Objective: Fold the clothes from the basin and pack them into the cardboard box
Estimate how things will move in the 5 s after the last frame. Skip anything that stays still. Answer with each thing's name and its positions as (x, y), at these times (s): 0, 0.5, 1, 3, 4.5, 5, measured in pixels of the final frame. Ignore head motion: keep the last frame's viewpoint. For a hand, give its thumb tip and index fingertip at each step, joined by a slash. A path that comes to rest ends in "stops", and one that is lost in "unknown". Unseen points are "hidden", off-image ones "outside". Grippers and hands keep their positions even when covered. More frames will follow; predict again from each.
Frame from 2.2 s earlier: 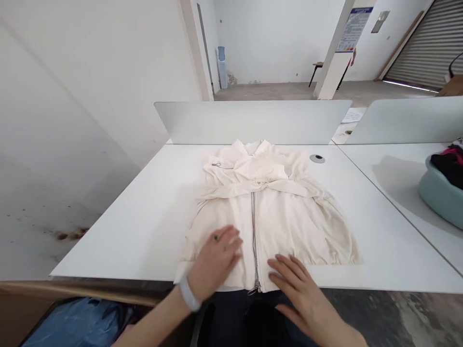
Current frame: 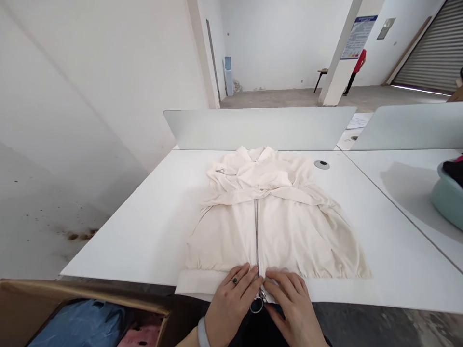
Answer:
cream zip-up jacket: (264, 222) (264, 221) (264, 221) (265, 219) (266, 184) (264, 179)
left hand: (255, 290)/(264, 277) (254, 289)/(263, 277) (249, 289)/(263, 277) (165, 221)/(176, 225) (212, 160)/(205, 154) (200, 192)/(202, 200)
right hand: (273, 297)/(262, 285) (274, 289)/(261, 281) (284, 292)/(267, 285) (401, 196)/(392, 197) (304, 158)/(308, 156) (328, 193)/(337, 203)

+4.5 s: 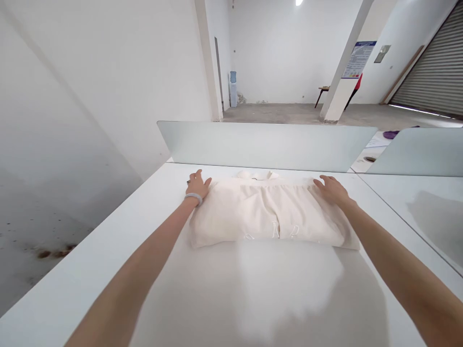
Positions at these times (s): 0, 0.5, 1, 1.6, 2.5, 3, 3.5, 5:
cream zip-up jacket: (271, 210) (271, 211) (272, 212) (271, 214) (272, 212) (273, 214) (276, 229) (278, 228)
left hand: (209, 180)/(201, 172) (189, 227)/(192, 234) (194, 229)/(195, 231) (181, 227)/(184, 231) (188, 214)/(189, 218) (184, 237)/(181, 246) (185, 255)/(185, 240) (276, 258)/(271, 236)
right hand: (316, 182)/(320, 180) (353, 234)/(364, 248) (351, 228)/(356, 238) (362, 229)/(362, 235) (356, 219)/(356, 230) (364, 244)/(377, 257) (374, 250)/(373, 255) unknown

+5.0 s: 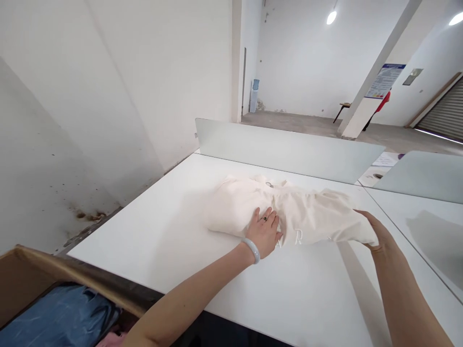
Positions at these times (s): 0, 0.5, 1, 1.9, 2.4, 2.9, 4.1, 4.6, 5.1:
cream zip-up jacket: (286, 212) (251, 198) (246, 207) (247, 207) (245, 211) (245, 215) (247, 208) (256, 221) (166, 246)
left hand: (282, 232)/(279, 218) (275, 249)/(274, 231) (274, 250)/(270, 243) (236, 228)/(231, 212) (234, 229)/(245, 229) (228, 232)/(246, 231) (219, 197)/(203, 194) (224, 225)/(220, 203) outside/(33, 264)

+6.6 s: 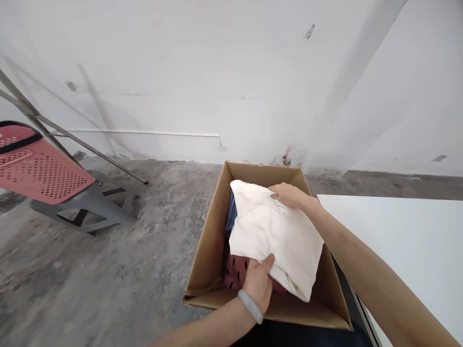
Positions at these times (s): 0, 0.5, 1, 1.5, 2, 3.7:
cream zip-up jacket: (275, 234) (259, 207) (259, 207) (262, 204) (262, 204) hidden
right hand: (274, 195)/(269, 196) (282, 223)/(277, 216) (283, 233)/(278, 229) (415, 322)/(420, 330) unknown

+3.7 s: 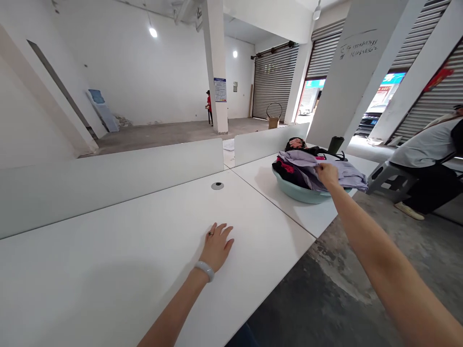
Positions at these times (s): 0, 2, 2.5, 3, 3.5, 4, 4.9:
lavender striped shirt: (326, 169) (181, 127) (163, 253) (178, 329) (163, 308) (170, 312) (159, 321)
right hand: (313, 165)/(319, 171) (307, 53)/(310, 49) (262, 160)/(266, 167) (232, 211)/(235, 215) (214, 177)/(206, 175) (259, 248)/(249, 249) (172, 250)/(167, 234)

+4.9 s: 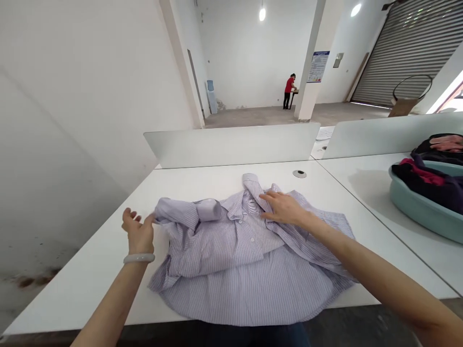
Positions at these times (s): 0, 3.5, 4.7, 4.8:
lavender striped shirt: (250, 253) (280, 254) (248, 225) (249, 227)
left hand: (154, 211)/(132, 200) (198, 126)/(199, 124) (219, 163)/(216, 164) (219, 164)/(216, 164)
right hand: (264, 210)/(260, 197) (313, 83)/(315, 89) (263, 157)/(261, 159) (262, 160)/(261, 160)

